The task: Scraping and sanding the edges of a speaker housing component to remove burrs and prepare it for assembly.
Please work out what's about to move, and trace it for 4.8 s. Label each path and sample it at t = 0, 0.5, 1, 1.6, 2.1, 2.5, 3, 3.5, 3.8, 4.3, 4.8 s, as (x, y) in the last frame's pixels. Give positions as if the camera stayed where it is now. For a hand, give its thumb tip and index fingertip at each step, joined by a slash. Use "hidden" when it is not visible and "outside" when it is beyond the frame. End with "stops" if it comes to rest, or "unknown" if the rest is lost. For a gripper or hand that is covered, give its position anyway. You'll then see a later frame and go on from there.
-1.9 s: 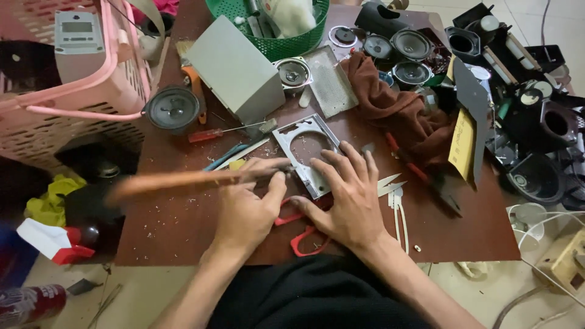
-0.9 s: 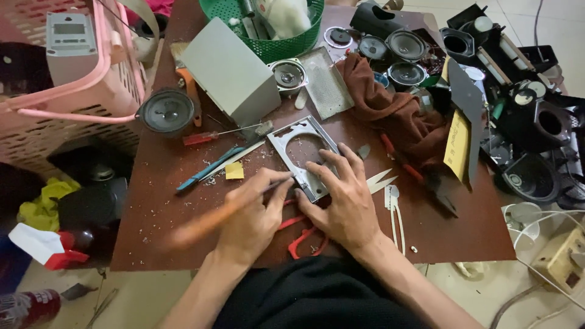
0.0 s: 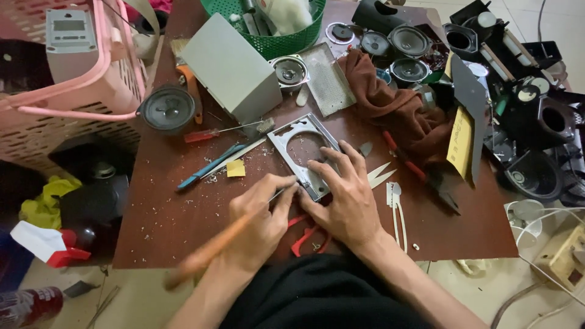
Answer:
wooden-handled knife: (234, 230) (236, 233) (226, 222) (239, 249) (240, 246) (241, 245) (243, 248) (253, 258) (233, 230) (201, 186) (205, 193)
left hand: (295, 184)/(298, 181) (295, 184)/(298, 179) (296, 183)/(297, 180) (300, 191)/(304, 188) (296, 186)/(299, 186) (294, 185)/(298, 185) (297, 185)/(302, 187) (303, 195)/(309, 196) (294, 184)/(296, 180) (281, 167)/(281, 162) (285, 176)/(285, 173)
right hand: (301, 193)/(309, 166) (300, 192)/(309, 166) (300, 191)/(309, 165) (302, 192)/(310, 166) (300, 192)/(309, 164) (300, 192)/(309, 165) (303, 191)/(310, 163) (307, 196)/(311, 166) (301, 192)/(312, 163) (287, 204)/(306, 160) (285, 199)/(306, 159)

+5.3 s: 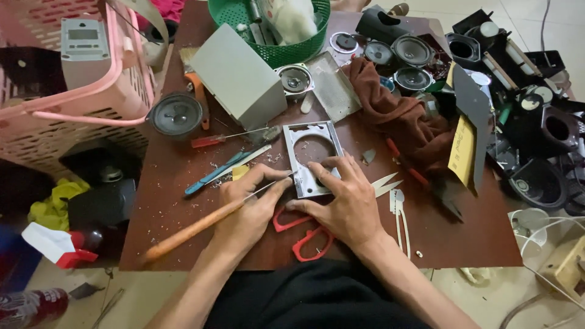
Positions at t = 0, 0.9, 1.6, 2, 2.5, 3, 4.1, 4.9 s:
wooden-handled knife: (221, 214) (215, 219) (231, 216) (223, 221) (224, 215) (221, 220) (222, 226) (213, 215)

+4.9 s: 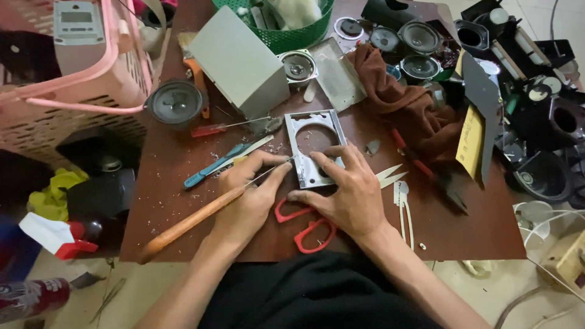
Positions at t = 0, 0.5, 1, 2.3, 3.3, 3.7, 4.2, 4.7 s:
wooden-handled knife: (219, 204) (206, 168) (193, 165) (193, 163) (204, 174) (220, 186) (209, 201) (216, 199)
left hand: (284, 165)/(285, 165) (295, 175)/(293, 167) (258, 152)/(257, 146) (251, 141)/(253, 137) (279, 168)/(283, 160) (292, 166)/(295, 161) (282, 172)/(288, 169) (284, 166)/(291, 166)
right hand: (291, 194)/(311, 155) (301, 177)/(302, 169) (311, 156)/(319, 161) (288, 184)/(291, 167) (289, 195)/(311, 153) (290, 189)/(307, 155) stops

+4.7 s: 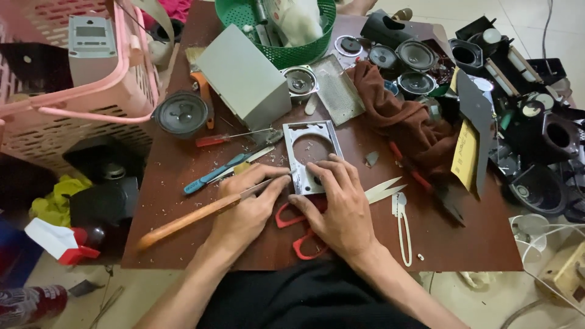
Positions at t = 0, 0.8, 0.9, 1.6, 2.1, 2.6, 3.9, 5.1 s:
wooden-handled knife: (218, 207) (221, 213) (224, 220) (217, 220) (225, 228) (229, 233) (220, 222) (223, 227)
left hand: (285, 175)/(292, 175) (287, 180)/(293, 179) (291, 180)/(295, 177) (288, 184)/(291, 182) (295, 189)/(298, 188) (297, 191)/(302, 186) (294, 187)/(299, 186) (289, 183)/(293, 179)

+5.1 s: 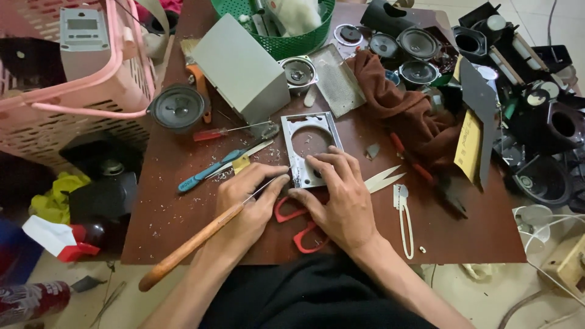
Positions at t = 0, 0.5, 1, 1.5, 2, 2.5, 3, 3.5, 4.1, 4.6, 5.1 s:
wooden-handled knife: (220, 222) (207, 201) (196, 193) (206, 199) (210, 211) (213, 215) (215, 216) (218, 204) (216, 208) (204, 171) (228, 192)
left hand: (287, 176)/(291, 172) (278, 173)/(285, 168) (274, 172)/(280, 167) (285, 176)/(289, 175) (289, 184)/(295, 183) (288, 184)/(293, 183) (287, 184)/(292, 182) (290, 177)/(295, 175) (287, 176)/(291, 174) (294, 172)/(295, 165) (293, 187)/(303, 189)
right hand: (290, 191)/(307, 157) (288, 193)/(306, 159) (288, 193)/(308, 157) (291, 193)/(308, 160) (294, 193)/(310, 160) (294, 192)/(310, 161) (294, 192)/(309, 160) (294, 192)/(309, 160) (295, 191)/(309, 159) (296, 190)/(309, 159) (313, 190)/(317, 187)

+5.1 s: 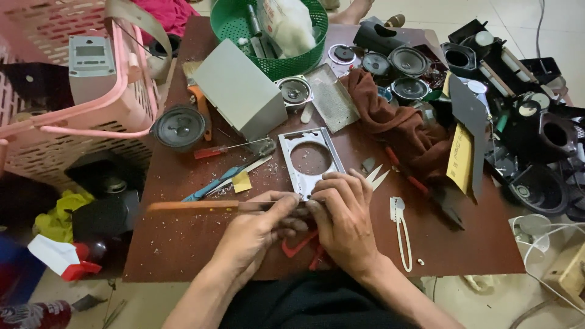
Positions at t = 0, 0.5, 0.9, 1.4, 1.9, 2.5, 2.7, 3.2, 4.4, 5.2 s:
wooden-handled knife: (229, 207) (246, 195) (243, 197) (236, 182) (240, 172) (240, 163) (242, 170) (242, 173) (244, 179) (245, 184)
silver speaker housing frame with round hole: (312, 164) (313, 163) (311, 162) (311, 161) (326, 156) (326, 158) (328, 157) stops
left hand: (291, 200)/(301, 202) (299, 196)/(293, 185) (302, 191)/(297, 187) (290, 170)/(282, 166) (295, 164)/(289, 165) (301, 163)/(296, 164) (301, 170)/(297, 171) (303, 171)/(299, 171) stops
right hand: (310, 203)/(314, 200) (316, 198)/(318, 197) (312, 193)/(318, 186) (306, 203)/(309, 167) (312, 199)/(321, 164) stops

